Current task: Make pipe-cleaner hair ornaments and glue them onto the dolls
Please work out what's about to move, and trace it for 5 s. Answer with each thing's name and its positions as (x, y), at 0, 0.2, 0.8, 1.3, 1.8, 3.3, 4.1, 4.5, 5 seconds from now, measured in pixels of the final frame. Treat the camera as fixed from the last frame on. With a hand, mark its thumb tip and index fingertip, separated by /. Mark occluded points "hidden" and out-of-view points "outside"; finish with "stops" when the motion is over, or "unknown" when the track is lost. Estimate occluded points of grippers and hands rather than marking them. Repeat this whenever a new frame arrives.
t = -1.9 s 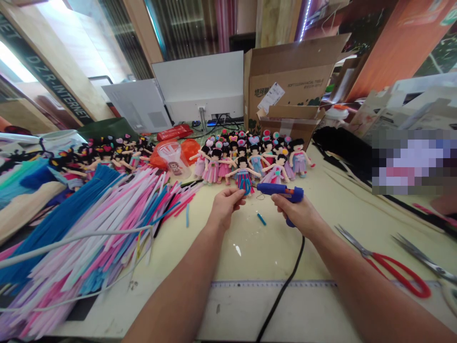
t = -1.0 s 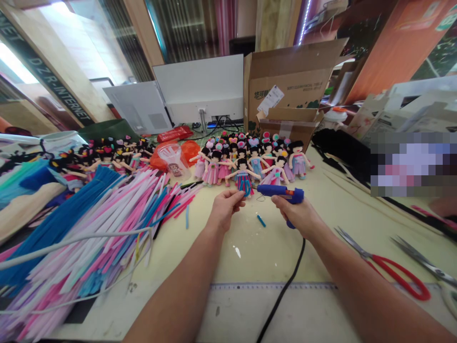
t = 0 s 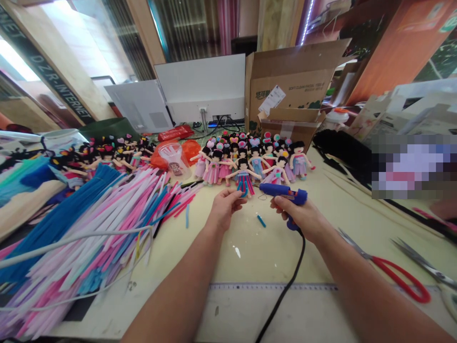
blue hot glue gun: (290, 195) (289, 196) (287, 196) (287, 196) (286, 196) (316, 202) stops
blue pipe-cleaner loop ornament: (242, 192) (243, 193) (244, 193) (243, 193) (244, 194) (256, 192) (259, 195) (259, 198) (258, 199)
left hand: (246, 191)/(239, 195) (245, 192)/(238, 195) (246, 192)/(238, 195) (245, 192)/(239, 195) (245, 192)/(239, 196) (258, 197)/(251, 198) (258, 199)/(255, 200) (261, 202)/(258, 205) (263, 205)/(258, 209)
right hand: (274, 198)/(272, 205) (272, 199)/(274, 209) (271, 198)/(276, 210) (270, 199)/(276, 210) (269, 199)/(276, 210) (262, 200)/(262, 199) (262, 195)/(266, 198) (263, 201)/(266, 203) (260, 203)/(264, 205)

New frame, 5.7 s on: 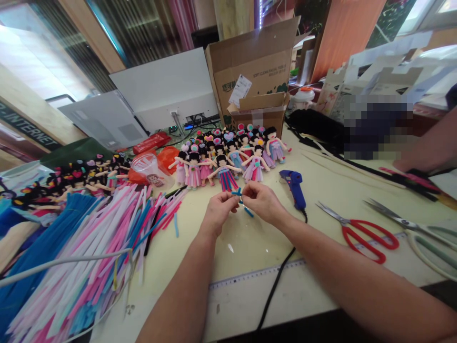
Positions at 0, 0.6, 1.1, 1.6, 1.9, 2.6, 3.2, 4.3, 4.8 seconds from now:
right hand: (242, 198)/(245, 200) (241, 200)/(244, 201) (241, 201)/(236, 192) (241, 195)/(240, 195) (242, 194)/(243, 196) (242, 194)/(243, 196) (242, 194)/(242, 197) (241, 192)/(240, 193) (238, 203)/(238, 201)

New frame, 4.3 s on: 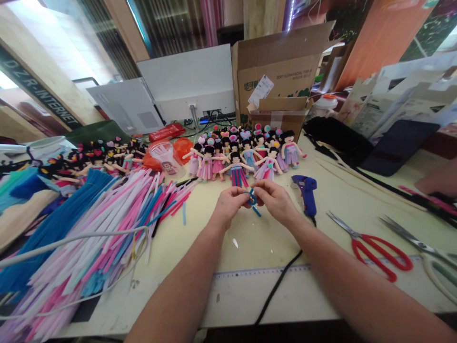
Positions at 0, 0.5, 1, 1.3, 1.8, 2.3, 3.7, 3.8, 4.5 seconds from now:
right hand: (253, 190)/(252, 191) (249, 200)/(249, 198) (249, 199)/(250, 198) (250, 199)/(249, 198) (249, 199)/(249, 198) (250, 199)/(249, 191) (252, 196)/(252, 195) (252, 197)/(252, 196) (251, 193)/(247, 192)

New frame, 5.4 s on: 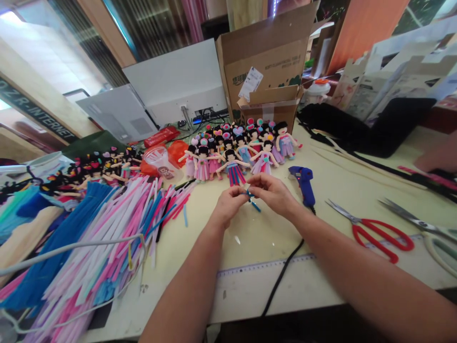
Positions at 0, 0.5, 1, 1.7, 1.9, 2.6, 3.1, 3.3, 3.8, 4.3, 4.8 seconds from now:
right hand: (249, 189)/(247, 184) (248, 195)/(245, 184) (250, 194)/(245, 180) (246, 190)/(250, 189) (248, 189)/(252, 189) (250, 198)/(259, 198) (249, 193)/(256, 195) (248, 192)/(254, 195) (250, 201)/(256, 200) (246, 197)/(255, 198) (246, 198)/(253, 197)

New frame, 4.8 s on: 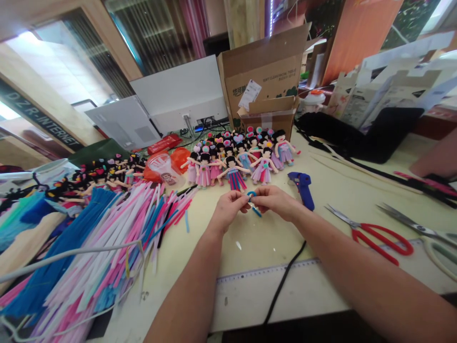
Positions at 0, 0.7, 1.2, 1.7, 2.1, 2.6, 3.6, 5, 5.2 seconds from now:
blue pipe-cleaner loop ornament: (251, 196) (246, 201) (245, 202) (245, 203) (252, 192) (258, 183) (257, 191) (255, 197) (255, 197)
doll with blue and red striped skirt: (234, 174) (234, 174) (234, 174) (234, 174) (234, 174) (235, 174) (229, 193) stops
left hand: (251, 197)/(247, 202) (250, 195)/(244, 201) (249, 195)/(244, 200) (249, 194)/(242, 203) (236, 188)/(237, 193) (241, 176)/(240, 178) (237, 195)/(229, 186) (239, 200)/(236, 189) (239, 200)/(238, 188)
right hand: (247, 203)/(254, 203) (245, 205)/(252, 206) (247, 206)/(251, 208) (247, 207)/(251, 209) (251, 193)/(256, 196) (258, 185)/(262, 186) (258, 195)/(258, 190) (296, 188)/(300, 186) (295, 189)/(297, 191)

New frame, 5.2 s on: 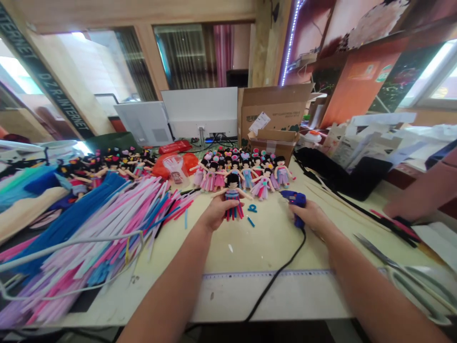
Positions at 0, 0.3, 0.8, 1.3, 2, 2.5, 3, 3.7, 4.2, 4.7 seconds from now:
blue hot glue gun: (297, 201) (287, 183) (285, 193) (281, 195) (281, 194) (278, 197) stops
left hand: (241, 203)/(241, 195) (236, 203)/(237, 197) (240, 207)/(237, 199) (239, 211)/(237, 201) stops
right hand: (287, 207)/(289, 209) (279, 191)/(276, 188) (271, 201)/(270, 203) (268, 201)/(265, 204) (269, 198)/(262, 203) (264, 201)/(267, 209) (262, 202)/(260, 207) (261, 202)/(258, 204) stops

